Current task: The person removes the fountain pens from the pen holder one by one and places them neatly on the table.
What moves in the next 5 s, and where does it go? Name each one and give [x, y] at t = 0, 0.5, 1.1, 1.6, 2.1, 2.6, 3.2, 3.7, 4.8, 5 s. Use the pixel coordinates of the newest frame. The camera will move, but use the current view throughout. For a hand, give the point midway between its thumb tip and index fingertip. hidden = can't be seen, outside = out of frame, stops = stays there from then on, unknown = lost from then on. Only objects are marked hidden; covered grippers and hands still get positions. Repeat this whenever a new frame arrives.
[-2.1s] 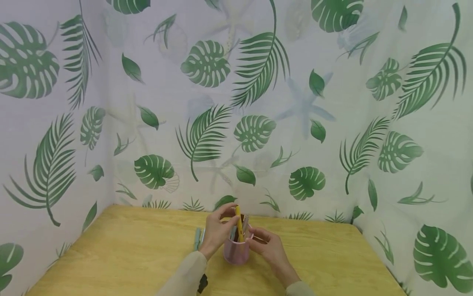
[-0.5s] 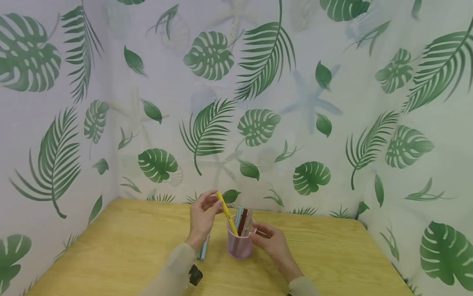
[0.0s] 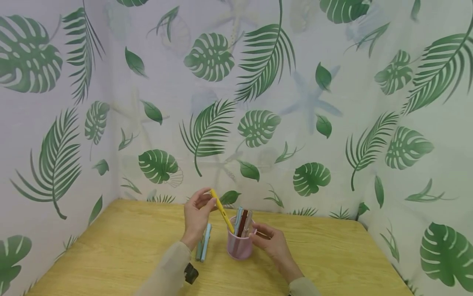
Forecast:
yellow fountain pen: [223, 211] [219, 213] [214, 218] [211, 221] [206, 221] [201, 226] [193, 229] [190, 236] [194, 242] [193, 242]
left hand: [224, 190] [222, 190] [221, 194] [218, 195] [216, 195] [213, 199] [206, 204] [203, 212] [206, 218] [206, 218]

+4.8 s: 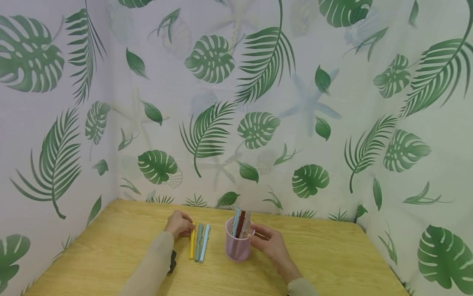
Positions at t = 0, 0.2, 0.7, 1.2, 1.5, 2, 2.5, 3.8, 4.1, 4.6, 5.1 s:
left hand: [205, 219] [205, 219] [205, 220] [204, 219] [205, 218] [203, 217] [207, 212] [233, 203] [241, 205] [248, 205] [254, 207]

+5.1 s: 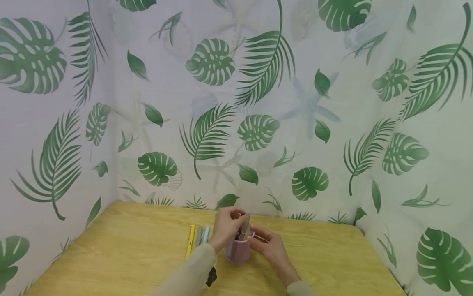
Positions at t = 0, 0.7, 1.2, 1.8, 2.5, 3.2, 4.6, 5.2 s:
pale pinkish-grey fountain pen: [245, 229] [245, 232] [244, 232] [242, 233] [241, 233] [242, 232] [227, 215] [220, 220]
left hand: [253, 209] [257, 211] [257, 213] [254, 213] [254, 216] [253, 211] [231, 191] [226, 196]

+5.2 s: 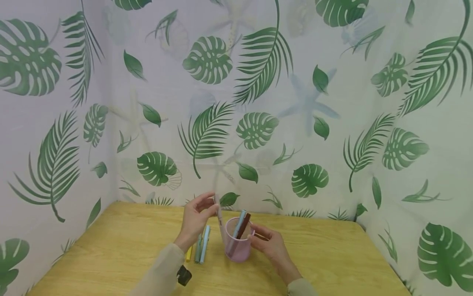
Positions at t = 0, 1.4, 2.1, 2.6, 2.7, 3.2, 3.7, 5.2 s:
pale pinkish-grey fountain pen: [220, 219] [205, 226] [191, 229] [182, 231] [182, 232] [180, 236] [182, 242] [182, 243]
left hand: [226, 195] [214, 201] [203, 204] [196, 208] [196, 208] [195, 213] [196, 218] [194, 219]

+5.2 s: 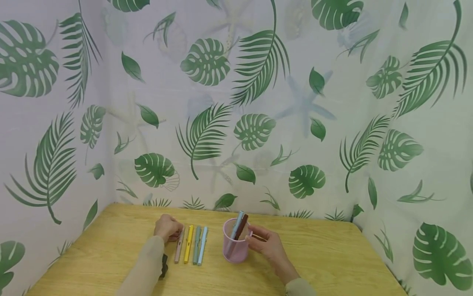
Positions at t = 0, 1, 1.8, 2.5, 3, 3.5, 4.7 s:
left hand: [192, 220] [195, 208] [212, 205] [228, 204] [238, 206] [242, 205] [249, 208]

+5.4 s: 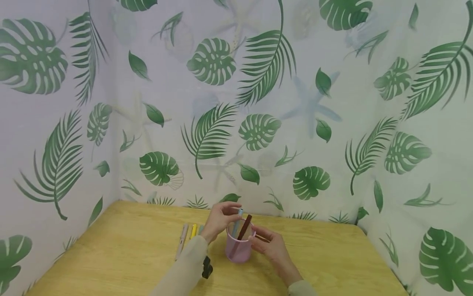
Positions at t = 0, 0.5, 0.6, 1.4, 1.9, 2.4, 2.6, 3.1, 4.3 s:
light blue fountain pen: [236, 227] [234, 220] [234, 219] [226, 209] [223, 209] [218, 211] [215, 213] [209, 214] [199, 216]
left hand: [249, 205] [244, 198] [244, 196] [232, 184] [230, 184] [225, 186] [223, 187] [217, 188] [208, 192]

